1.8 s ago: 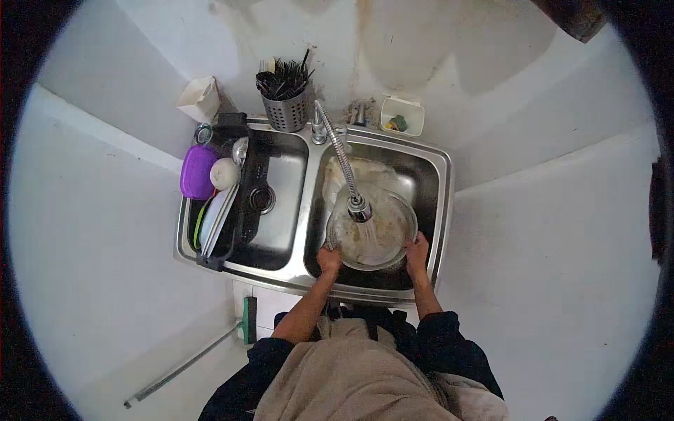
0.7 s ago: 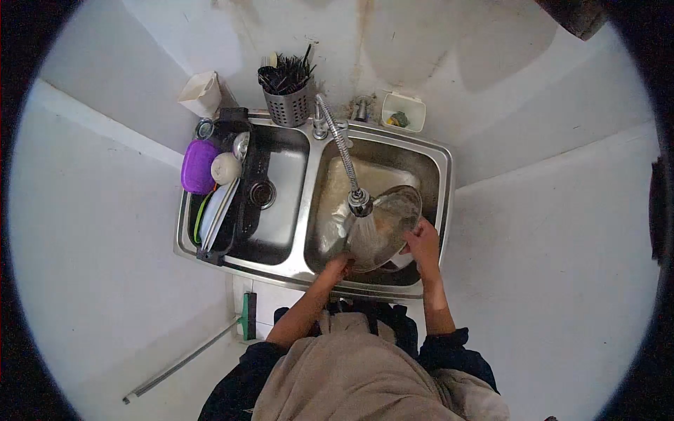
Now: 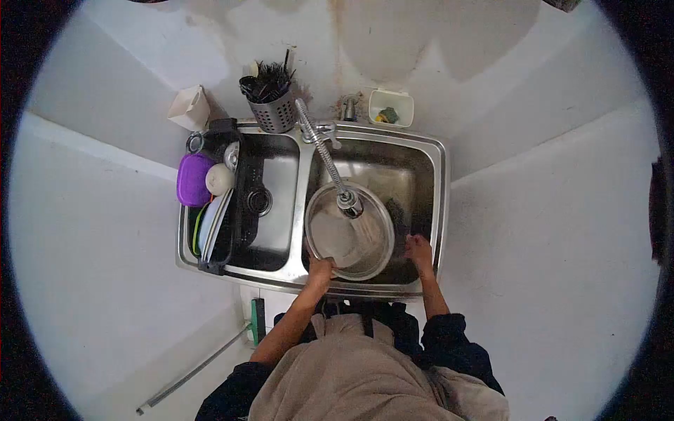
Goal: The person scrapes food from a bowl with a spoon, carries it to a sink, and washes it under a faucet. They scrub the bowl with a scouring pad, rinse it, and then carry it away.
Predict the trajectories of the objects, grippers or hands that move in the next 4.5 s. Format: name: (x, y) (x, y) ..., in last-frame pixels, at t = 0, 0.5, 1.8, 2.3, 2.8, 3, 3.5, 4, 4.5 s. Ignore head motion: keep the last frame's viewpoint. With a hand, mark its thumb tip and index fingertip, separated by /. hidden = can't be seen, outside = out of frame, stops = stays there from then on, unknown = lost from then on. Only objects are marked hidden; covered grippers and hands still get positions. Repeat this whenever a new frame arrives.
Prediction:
stainless steel bowl: (349, 232) (338, 220) (359, 236) (348, 228) (353, 224) (346, 224) (390, 227) (380, 234) (349, 226)
steel wool scouring pad: (396, 213) (387, 221) hidden (379, 99) (393, 104) (399, 106) (415, 113) (447, 211) (429, 247)
left hand: (333, 262)/(321, 246) (321, 259)/(308, 220) (328, 264)/(342, 234) (323, 254)/(329, 224) (328, 252)/(333, 221) (325, 249)/(331, 215) (360, 251)/(374, 225) (353, 254)/(371, 226) (327, 246)/(312, 214)
right hand: (406, 237)/(406, 241) (389, 233)/(387, 214) (378, 118)/(379, 114) (390, 106)/(384, 94) (378, 117)/(377, 111) (375, 119)/(376, 116) (424, 116)/(416, 104) (460, 208)/(443, 192) (436, 242)/(431, 221)

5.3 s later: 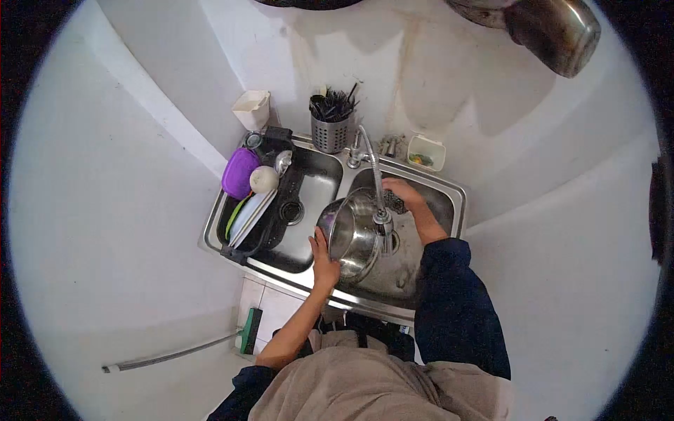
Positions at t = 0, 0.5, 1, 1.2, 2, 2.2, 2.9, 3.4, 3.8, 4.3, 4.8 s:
stainless steel bowl: (351, 235) (349, 231) (376, 247) (377, 244) (377, 252) (384, 257) (386, 256) (389, 257) (385, 257) (386, 255) (379, 250)
steel wool scouring pad: (393, 200) (380, 165) (391, 228) (350, 264) (350, 275) (371, 240) (358, 279) (356, 260) (351, 274) (357, 268) (358, 277)
left hand: (333, 258)/(317, 228) (333, 257)/(317, 226) (350, 271)/(341, 247) (348, 268)/(346, 251) (351, 279)/(348, 262) (354, 285)/(350, 270) (357, 285)/(355, 267) (357, 285)/(354, 269) (355, 289)/(353, 271) (352, 283)/(350, 265) (350, 275)/(349, 260)
right hand: (382, 187)/(377, 182) (383, 156)/(378, 150) (379, 234)/(388, 224) (358, 272)/(355, 252) (364, 281)/(360, 264) (371, 252)/(366, 235) (367, 282)/(361, 264) (359, 272)/(355, 251) (361, 278)/(355, 259) (358, 281)/(355, 262) (372, 280)/(366, 265)

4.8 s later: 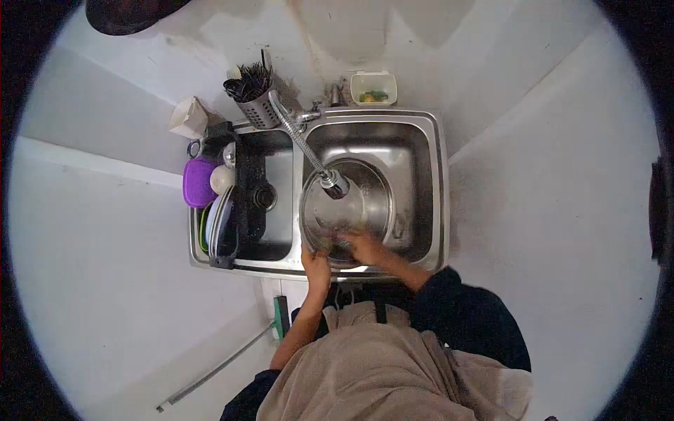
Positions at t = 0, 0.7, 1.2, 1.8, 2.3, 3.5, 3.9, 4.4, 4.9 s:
stainless steel bowl: (348, 212) (351, 205) (362, 205) (363, 205) (377, 216) (364, 211) (379, 223) (381, 220) (381, 215)
steel wool scouring pad: (339, 245) (340, 248) (352, 247) (342, 234) (368, 186) (342, 241) (367, 195) (347, 202) (344, 186)
left hand: (325, 248)/(318, 233) (326, 245)/(320, 226) (324, 224)/(323, 206) (335, 222)/(332, 214) (342, 245)/(341, 239) (335, 243)/(327, 226) (346, 254)/(341, 240) (350, 253)/(345, 236) (349, 249)/(344, 233)
right hand: (355, 244)/(343, 230) (351, 247)/(343, 232) (355, 260)/(351, 240) (344, 243)/(339, 221) (363, 194)/(364, 184) (350, 243)/(343, 232) (361, 200)/(368, 190) (346, 201)/(347, 190) (348, 196)/(346, 183)

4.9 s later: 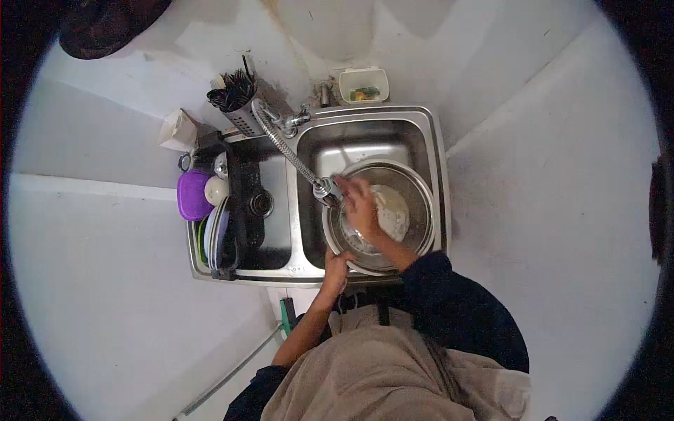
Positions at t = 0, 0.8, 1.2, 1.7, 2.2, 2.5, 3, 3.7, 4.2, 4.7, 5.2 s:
stainless steel bowl: (379, 218) (366, 222) (386, 217) (375, 211) (374, 216) (359, 205) (357, 204) (370, 214) (368, 218) (366, 213) (377, 212)
steel wool scouring pad: (339, 192) (379, 187) (340, 181) (379, 183) (380, 188) (345, 240) (351, 240) (380, 190) (373, 195) (377, 191) (354, 206)
left hand: (349, 255)/(343, 238) (336, 259)/(331, 240) (352, 252)/(347, 235) (345, 249)/(341, 233) (346, 255)/(341, 239) (333, 247)/(330, 233) (332, 247)/(327, 230) (344, 253)/(337, 239) (341, 257)/(334, 242) (337, 253)/(332, 239) (348, 251)/(339, 235)
right hand: (344, 202)/(341, 188) (389, 196)/(375, 190) (347, 193)/(346, 173) (383, 198)/(373, 183) (380, 205)/(373, 193) (355, 241)/(343, 224) (361, 236)/(356, 220) (379, 202)/(372, 188) (375, 209)/(367, 190) (380, 204)/(367, 189) (361, 213)/(354, 202)

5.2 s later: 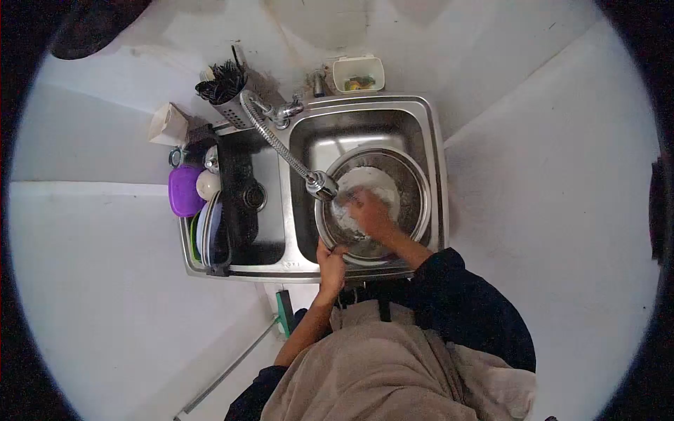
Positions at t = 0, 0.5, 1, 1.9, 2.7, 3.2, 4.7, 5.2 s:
stainless steel bowl: (373, 205) (357, 201) (357, 203) (370, 212) (376, 210) (377, 214) (363, 202) (369, 201)
steel wool scouring pad: (349, 199) (334, 225) (366, 212) (338, 219) (342, 206) (358, 181) (376, 194) (381, 180)
left hand: (343, 246)/(334, 230) (333, 245)/(324, 229) (333, 247)/(324, 232) (339, 254)/(332, 236) (338, 247)/(333, 232) (340, 249)/(336, 231) (326, 207)/(317, 205) (328, 201)/(322, 194)
right hand: (356, 207)/(349, 196) (345, 234)/(335, 213) (361, 218)/(362, 205) (334, 224)/(334, 212) (338, 211)/(338, 197) (358, 197)/(353, 187) (373, 216)/(367, 207) (380, 190)/(379, 177)

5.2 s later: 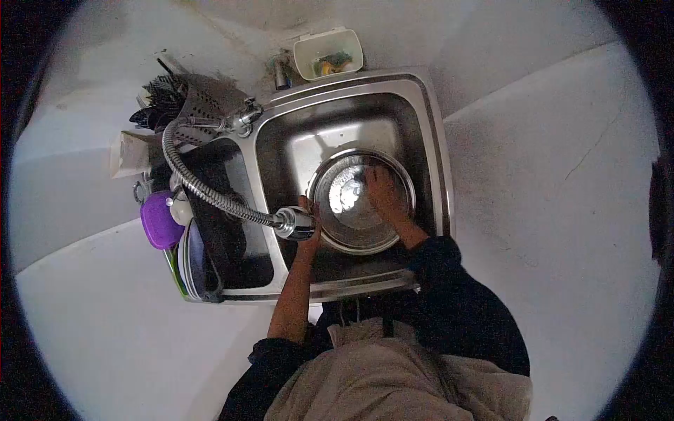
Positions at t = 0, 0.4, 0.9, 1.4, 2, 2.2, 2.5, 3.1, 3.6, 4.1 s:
steel wool scouring pad: (373, 175) (376, 215) (345, 188) (346, 221) (363, 226) (369, 228) (331, 159) (319, 188) (351, 223) (379, 208)
left hand: (314, 208)/(306, 199) (319, 207)/(313, 200) (323, 210)/(308, 202) (319, 215)/(316, 207) (305, 203)/(314, 201) (321, 210)/(317, 202) (322, 214)/(321, 208) (311, 216)/(316, 211) stops
right hand: (373, 187)/(370, 172) (376, 226)/(362, 212) (346, 194)/(340, 185) (348, 218)/(344, 209) (324, 225)/(321, 208) (372, 234)/(362, 226) (355, 169)/(339, 160) (322, 198)/(324, 173) (358, 219)/(356, 207) (370, 218)/(371, 213)

